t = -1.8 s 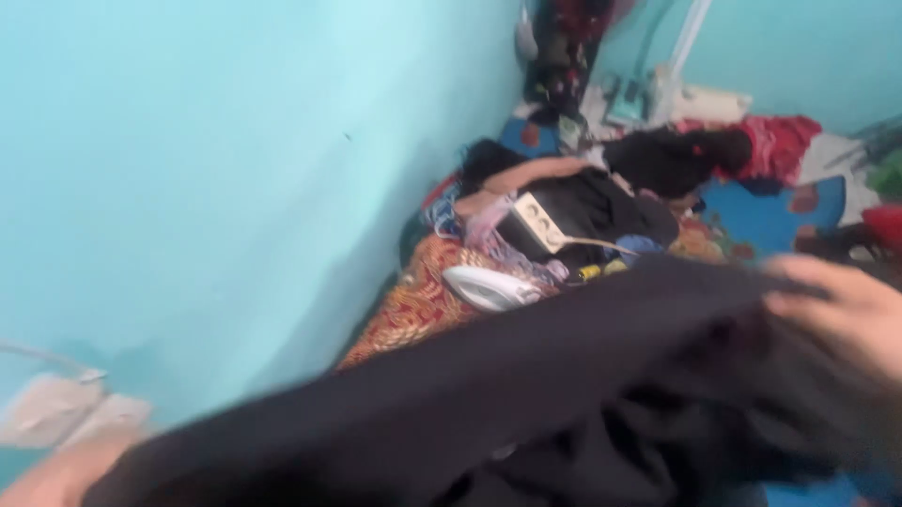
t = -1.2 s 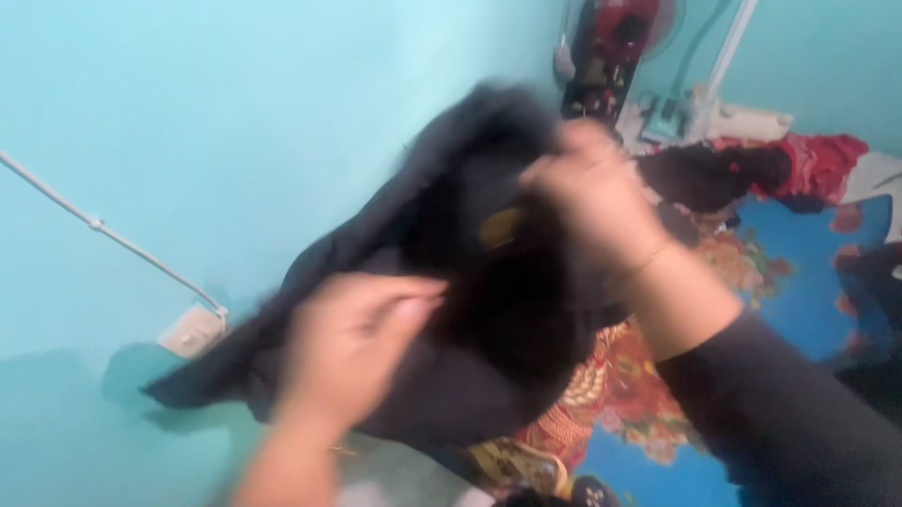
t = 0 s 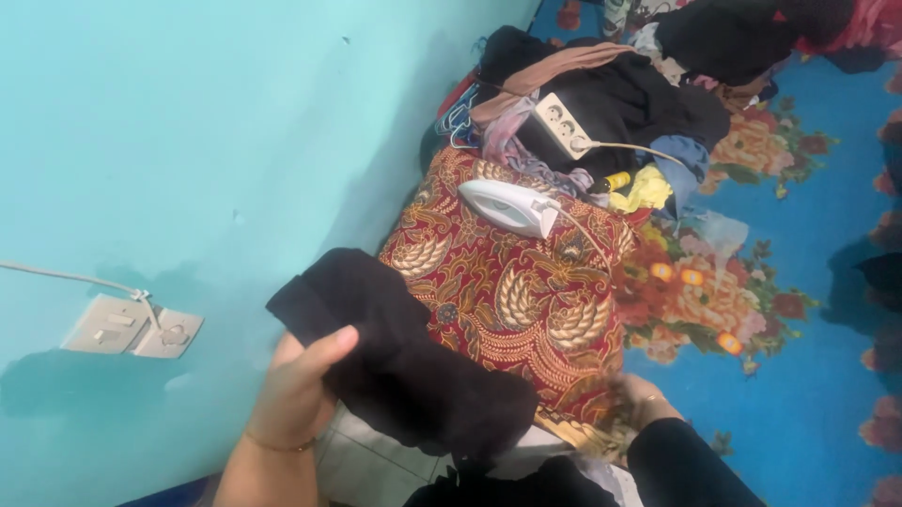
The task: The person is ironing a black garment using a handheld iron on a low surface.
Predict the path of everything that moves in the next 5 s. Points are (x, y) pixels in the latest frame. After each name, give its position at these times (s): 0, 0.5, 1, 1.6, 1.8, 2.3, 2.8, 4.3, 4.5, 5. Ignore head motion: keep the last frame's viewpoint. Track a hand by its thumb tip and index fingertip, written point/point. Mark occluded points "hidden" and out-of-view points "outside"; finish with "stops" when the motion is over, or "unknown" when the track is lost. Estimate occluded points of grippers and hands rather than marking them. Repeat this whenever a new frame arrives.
black garment: (402, 366) (324, 341) (218, 266) (302, 266) (307, 235) (371, 230) (431, 290) (429, 303) (415, 305) (418, 304)
white electric iron: (509, 208) (509, 208) (509, 208) (509, 208) (509, 208) (509, 208) (509, 208) (507, 201) (483, 288) (508, 292)
left hand: (346, 334)/(362, 285) (261, 279)/(314, 267) outside (98, 177)/(127, 202) (47, 106)/(101, 107) (311, 313)/(310, 299) (386, 356)/(380, 354) (396, 361)/(386, 368) stops
right hand: (609, 368)/(611, 375) (506, 358)/(512, 318) (417, 201)/(404, 176) (447, 93)/(451, 85) (430, 37)/(422, 30) (551, 208)/(553, 203) (564, 294)/(574, 287) (502, 197)/(529, 194) (485, 296)/(506, 273) (510, 294)/(525, 271)

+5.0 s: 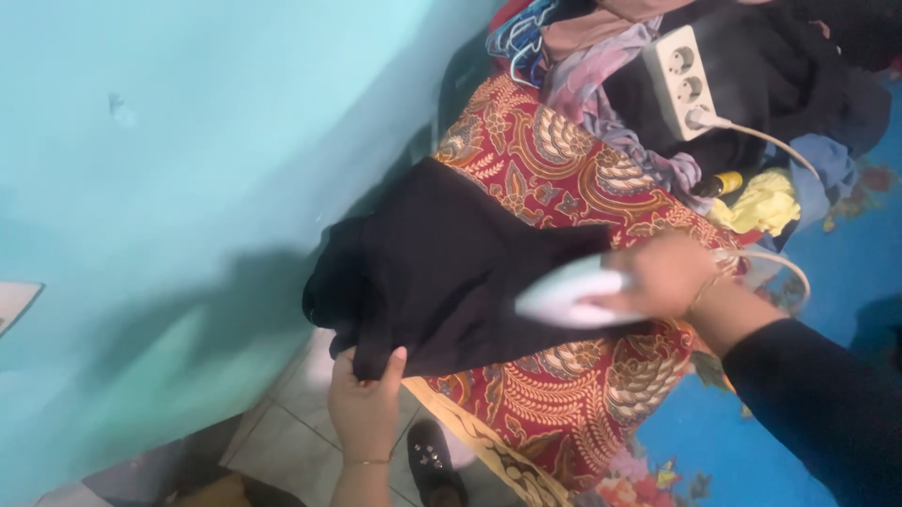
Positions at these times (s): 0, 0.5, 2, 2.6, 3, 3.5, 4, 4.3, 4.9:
black garment: (444, 275) (442, 274) (383, 300) (480, 264) (478, 264) (451, 243) (489, 273) (478, 250) (434, 255)
white electric iron: (585, 294) (553, 344) (652, 181) stops
left hand: (400, 350)/(378, 349) (397, 349)/(369, 340) (277, 170)/(248, 144) (387, 160)/(390, 159) (456, 182)/(447, 182) (499, 335)/(485, 325) (492, 203)/(489, 165) (445, 168)/(447, 153) (548, 297)/(524, 222)
right hand: (591, 302)/(610, 266) (557, 356)/(570, 317) (662, 290)/(648, 276) (604, 305)/(643, 282) (599, 314)/(619, 283) (571, 341)/(568, 314) (583, 240)/(567, 214) (585, 214)/(584, 196) (603, 264)/(622, 229)

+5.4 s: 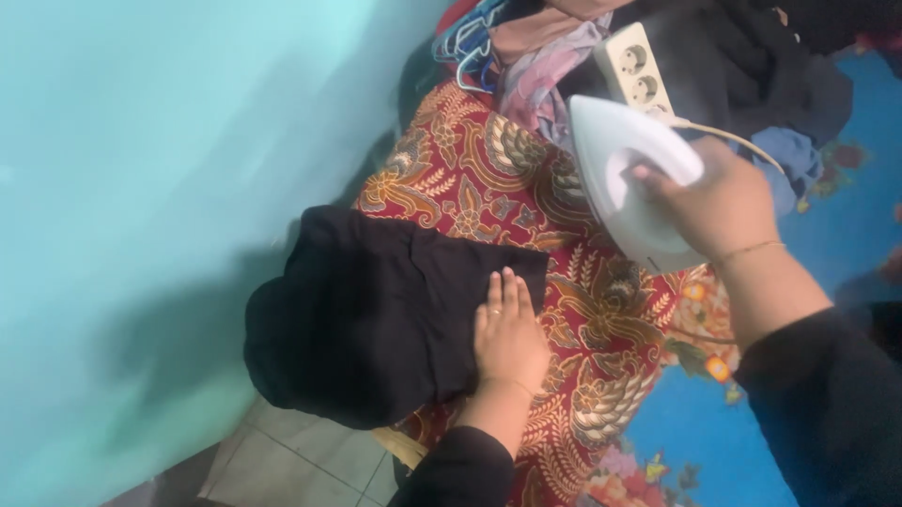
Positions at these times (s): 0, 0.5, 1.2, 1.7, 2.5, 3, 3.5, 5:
black garment: (388, 310) (373, 304) (364, 303) (433, 302) (396, 313) (410, 316) (381, 315) (421, 338)
white electric iron: (637, 180) (614, 248) (504, 352) (562, 345) (566, 231) (566, 231) (566, 231) (497, 287)
left hand: (539, 320)/(516, 279) (464, 306)/(456, 270) (420, 320)/(406, 281) (419, 323)/(403, 277) (441, 365)/(430, 367) (455, 396)/(432, 388) (482, 332)/(457, 277) (412, 273)/(389, 240)
right hand: (634, 184)/(672, 168) (621, 249)/(637, 232) (497, 337)/(524, 315) (574, 344)/(571, 302) (544, 316)/(577, 322) (552, 384)/(565, 402) (512, 368)/(534, 324) (489, 282)/(526, 268)

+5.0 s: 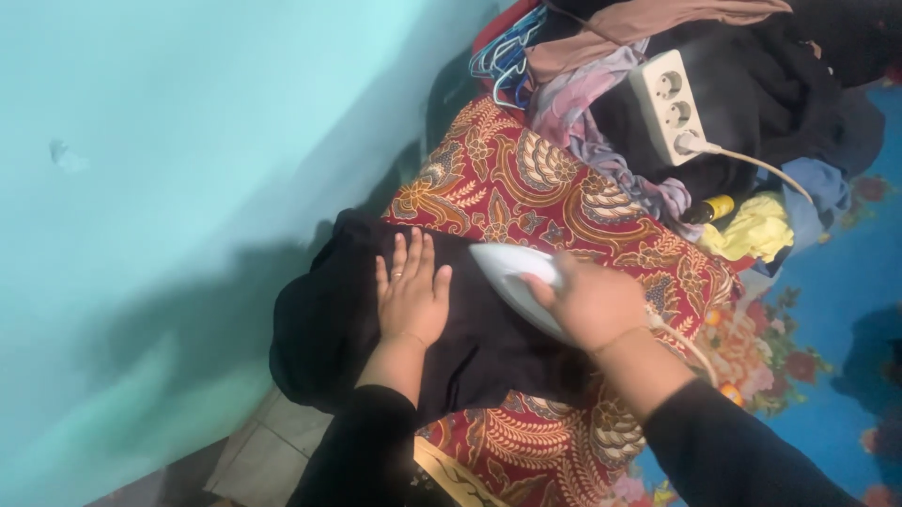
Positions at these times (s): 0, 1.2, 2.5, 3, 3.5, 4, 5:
black garment: (451, 331) (457, 333) (401, 299) (340, 359) outside hidden hidden
white electric iron: (533, 284) (536, 271) (608, 218) stops
left hand: (447, 267)/(426, 233) (448, 268)/(428, 235) (380, 317)/(396, 294) (320, 371)/(330, 335) unknown
right hand: (526, 278)/(562, 268) (531, 280)/(561, 261) (492, 275)/(484, 237) (389, 462)/(358, 422) (175, 372)/(22, 238) unknown

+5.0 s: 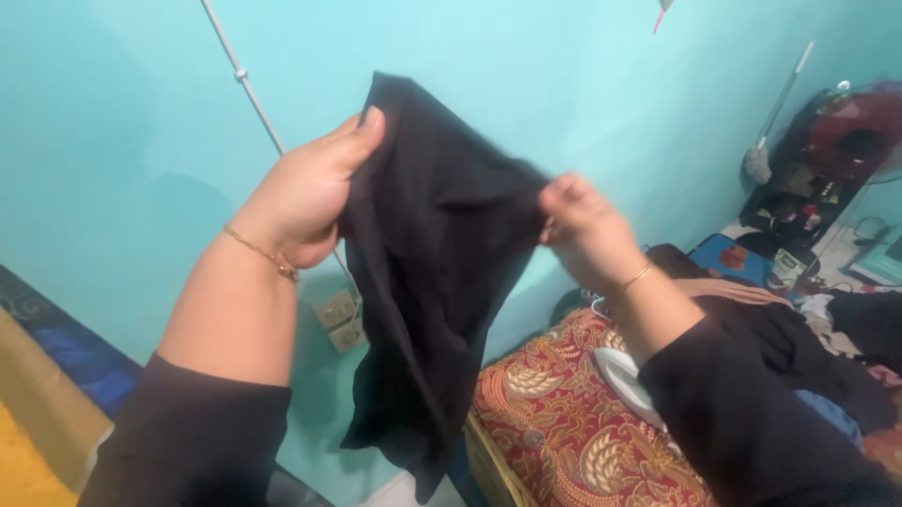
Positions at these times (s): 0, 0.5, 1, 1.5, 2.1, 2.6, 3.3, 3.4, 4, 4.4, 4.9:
black garment: (430, 253) (506, 385) (504, 425) outside (609, 486) (591, 502) (560, 492) (560, 496) (559, 506) (576, 473) (572, 467)
white electric iron: (624, 384) (624, 384) (624, 384) (624, 384) (624, 384) (648, 380) (614, 450) (590, 428) (540, 425) (653, 465) (617, 500)
left hand: (378, 114)/(418, 122) (462, 290)/(479, 286) (390, 303)/(417, 299) (469, 375)/(464, 377) (512, 380)/(504, 382) (506, 374)/(497, 377) (509, 378)/(506, 385) (509, 382)/(507, 388) (508, 386)/(504, 390) (506, 409)/(479, 410) (489, 402)/(477, 408)
right hand: (548, 191)/(549, 194) (536, 310)/(526, 285) (707, 493)/(703, 479) outside (809, 485)/(821, 477) (641, 376)/(664, 363) (614, 436)/(637, 436) (590, 419)/(610, 418) (542, 414)/(560, 411) (648, 450)/(672, 446) (620, 492)/(637, 480)

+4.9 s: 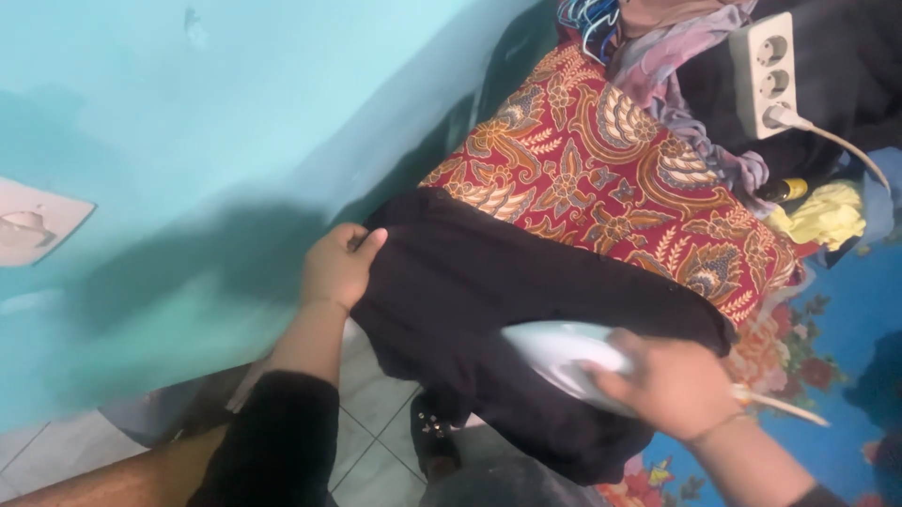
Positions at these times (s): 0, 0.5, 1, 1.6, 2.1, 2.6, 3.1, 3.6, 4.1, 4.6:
black garment: (514, 310) (530, 308) (523, 354) (516, 345) (513, 337) (520, 354) (521, 336) (552, 312) (549, 321) (558, 408)
white electric iron: (578, 362) (516, 374) (530, 318) (544, 315) (473, 254) (450, 295) (581, 316) (659, 212) (667, 166) (667, 166)
left hand: (383, 232)/(366, 237) (386, 235)/(367, 235) (382, 239)/(361, 241) (396, 209)/(384, 202) (382, 197)/(369, 197) (357, 268)/(354, 280) (362, 258)/(350, 258) (496, 218)/(495, 175) (455, 202)/(456, 188) (306, 322)/(309, 305)
right hand: (588, 369)/(610, 335) (524, 389)/(546, 362) (535, 319)/(564, 293) (546, 315)/(575, 291) (465, 244)/(501, 234) (447, 283)/(481, 261) (578, 312)/(612, 293) (672, 198)/(682, 170) (630, 309)/(613, 253) (880, 429)/(846, 415)

